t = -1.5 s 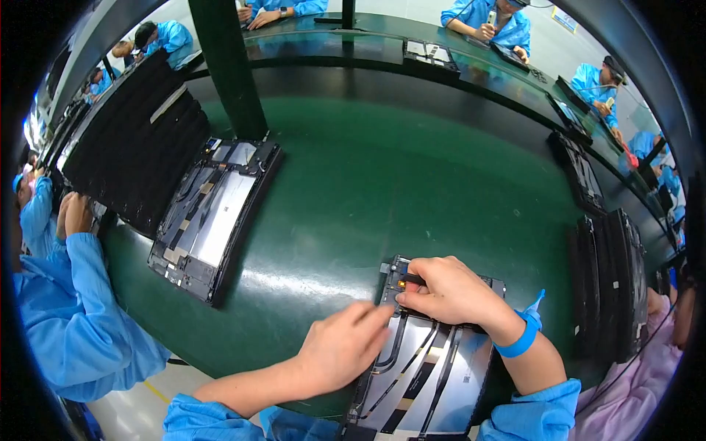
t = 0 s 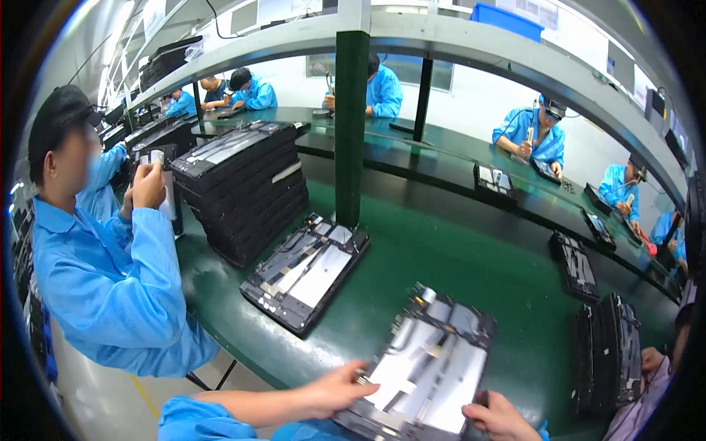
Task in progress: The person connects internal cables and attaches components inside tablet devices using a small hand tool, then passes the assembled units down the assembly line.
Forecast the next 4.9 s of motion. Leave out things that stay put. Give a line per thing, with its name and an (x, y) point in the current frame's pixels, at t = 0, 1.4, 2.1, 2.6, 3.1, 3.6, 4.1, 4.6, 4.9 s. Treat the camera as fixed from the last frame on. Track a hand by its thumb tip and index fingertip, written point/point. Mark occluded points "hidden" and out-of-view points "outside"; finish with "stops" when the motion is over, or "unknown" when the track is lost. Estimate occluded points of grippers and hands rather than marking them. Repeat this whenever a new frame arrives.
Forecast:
open tablet assembly: (425, 369) (618, 355) (617, 350) stops
open tablet assembly: (307, 270) (307, 270) (437, 385) (455, 391) (447, 395) (460, 393) (460, 392) (447, 403) (444, 403)
left hand: (382, 379)/(369, 362) (616, 388)/(600, 380) (362, 430)/(361, 391) outside/(394, 424) outside/(388, 427) (432, 425)/(442, 403) (433, 416)/(441, 395) (433, 342)/(423, 338) (433, 347)/(424, 343)
right hand: (456, 401)/(459, 397) (640, 364)/(641, 367) (485, 399)/(494, 392) (498, 337)/(506, 331) (490, 337)/(500, 322) (446, 339)/(447, 335) (430, 327)/(428, 321) (443, 334)/(447, 324) (440, 338)/(447, 331)

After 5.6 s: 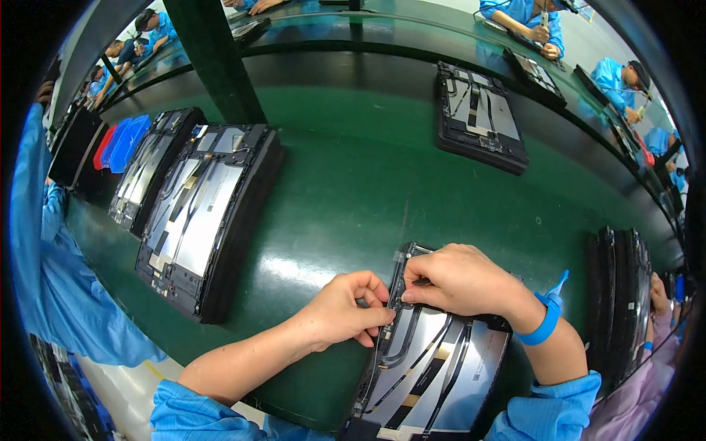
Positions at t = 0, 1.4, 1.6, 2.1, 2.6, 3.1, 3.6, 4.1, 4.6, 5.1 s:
open tablet assembly: (430, 351) (435, 353) (444, 354) (435, 353) (440, 351) (443, 348) (448, 344) (446, 346) (450, 347) (435, 362)
black plastic pry tool: hidden hidden hidden (461, 281) (453, 324) hidden hidden hidden hidden hidden
left hand: (394, 316)/(386, 304) (403, 308)/(393, 296) (407, 308)/(397, 297) (401, 309)/(391, 299) (402, 311)/(392, 298) (399, 312)/(389, 278) (401, 299)/(417, 235) (412, 300)/(467, 260) (409, 298)/(469, 234) (431, 296)/(458, 269)
right hand: (405, 298)/(418, 290) (437, 289)/(448, 279) (444, 290)/(455, 285) (436, 293)/(453, 294) (447, 320)/(451, 314) (449, 335)/(442, 321) (445, 334)/(433, 324) (442, 340)/(436, 325) (443, 339)/(438, 325) (480, 296)/(478, 290)

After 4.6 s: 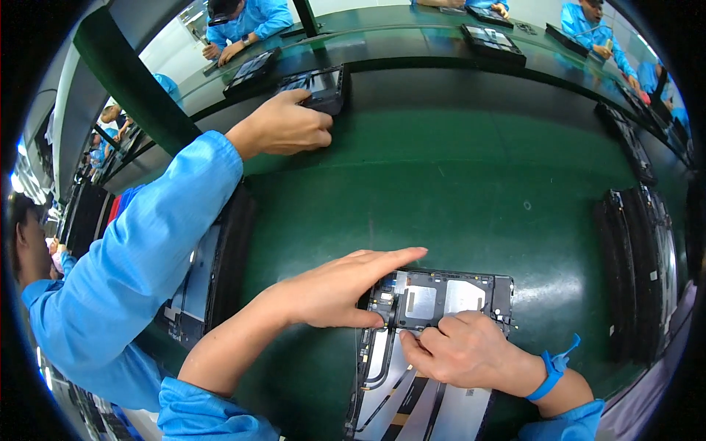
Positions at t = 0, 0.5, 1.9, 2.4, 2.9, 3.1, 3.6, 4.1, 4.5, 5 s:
open tablet assembly: (428, 364) (417, 379) (424, 366) (424, 361) (422, 364) (424, 365) (425, 367) (425, 363) stops
black plastic pry tool: hidden hidden (512, 317) (511, 319) (506, 316) (506, 316) hidden hidden hidden (548, 332)
left hand: (379, 319)/(426, 245) (397, 315)/(419, 285) (450, 362)/(469, 336) (448, 367)/(468, 339) (450, 366)/(469, 338) (453, 365)/(472, 336) (462, 374)/(477, 332) (464, 373)/(477, 336) (461, 374)/(475, 333) (466, 377)/(471, 329)
right hand: (425, 355)/(416, 342) (456, 307)/(454, 300) (489, 335)/(500, 336) (492, 338)/(503, 336) (491, 335)/(501, 334) (492, 332)/(503, 331) (499, 326)/(504, 322) (486, 314)/(493, 308) (466, 311)/(484, 297) (536, 315)/(521, 325)

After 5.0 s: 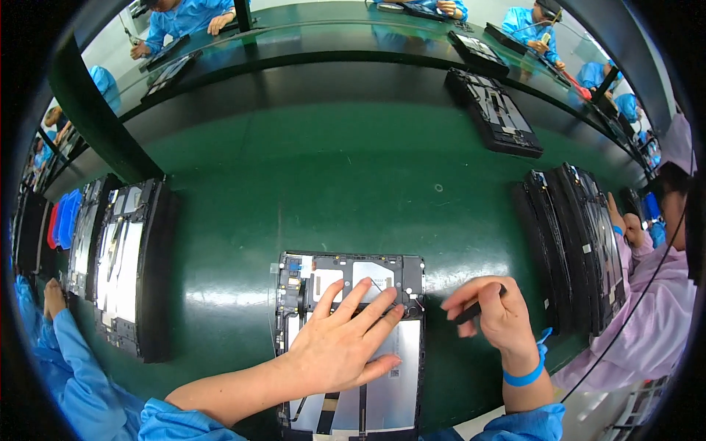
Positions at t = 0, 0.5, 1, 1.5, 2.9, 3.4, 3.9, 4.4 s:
open tablet assembly: (349, 344) (353, 342) (353, 344) (352, 348) (329, 368) (328, 371) (333, 368) (347, 361)
black plastic pry tool: (477, 308) (458, 319) (454, 320) (456, 300) hidden (288, 338) (300, 365) (314, 391)
left hand: (398, 359)/(396, 311) (399, 364)/(401, 311) (399, 362)/(401, 310) (400, 362)/(399, 309) (255, 362)/(241, 342) (300, 422)/(286, 403) (309, 427)/(297, 406) (308, 427)/(298, 406)
right hand: (461, 292)/(446, 303) (433, 324)/(448, 316) (421, 323)/(435, 316) (435, 298)/(443, 302) (363, 324)/(358, 314) (299, 355)/(289, 346) (297, 364)/(291, 357) (321, 399)/(310, 387)

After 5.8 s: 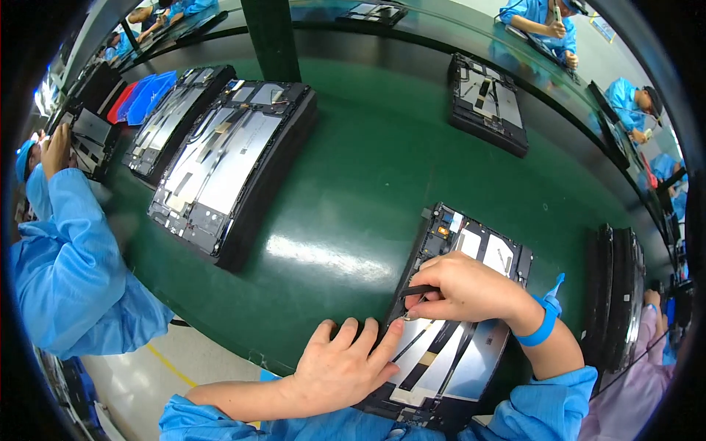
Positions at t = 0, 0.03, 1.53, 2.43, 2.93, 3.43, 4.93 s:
open tablet assembly: (452, 318) (453, 318) (452, 315) (451, 323) (454, 320) (477, 321) (457, 329)
black plastic pry tool: (421, 291) (422, 291) (439, 232) (428, 230) (478, 276) (485, 289) (458, 224)
left hand: (392, 368)/(398, 326) (392, 367)/(398, 325) (403, 348)/(409, 311) (422, 267)/(411, 247) (430, 269)/(419, 249) (453, 270)/(442, 252) (436, 273)/(424, 250)
right hand: (418, 313)/(418, 302) (417, 313)/(418, 302) (439, 253)/(444, 246) (438, 250)/(442, 242) (460, 290)/(451, 289) (461, 305)/(462, 296) (459, 235)/(449, 234)

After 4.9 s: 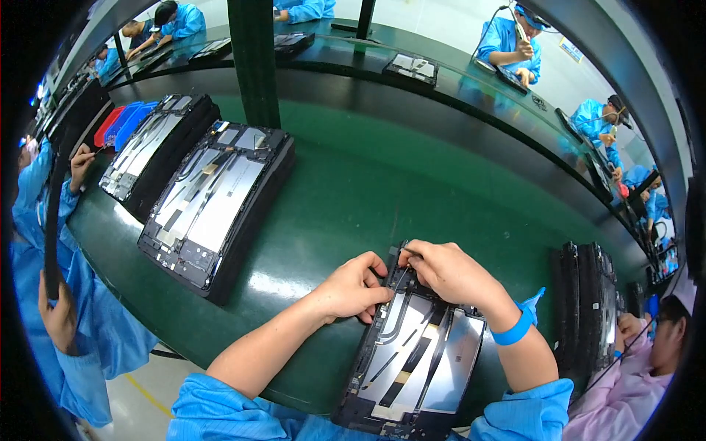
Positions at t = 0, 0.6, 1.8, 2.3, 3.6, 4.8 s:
open tablet assembly: (415, 344) (409, 344) (408, 349) (603, 311) stops
open tablet assembly: (212, 204) (212, 204) (212, 204) (212, 204) (212, 204) (510, 298)
black plastic pry tool: (410, 252) (414, 256) (406, 254) (511, 324) hidden hidden
left hand: (393, 296)/(383, 277) (387, 292)/(378, 275) (376, 318)/(387, 289) (338, 354)/(323, 316) (328, 293)/(332, 272) (442, 353)/(442, 316)
right hand: (410, 261)/(403, 261) (401, 282)/(412, 276) (404, 285)/(407, 275) (483, 328)/(480, 328) (478, 240)/(467, 235) (518, 334)/(523, 332)

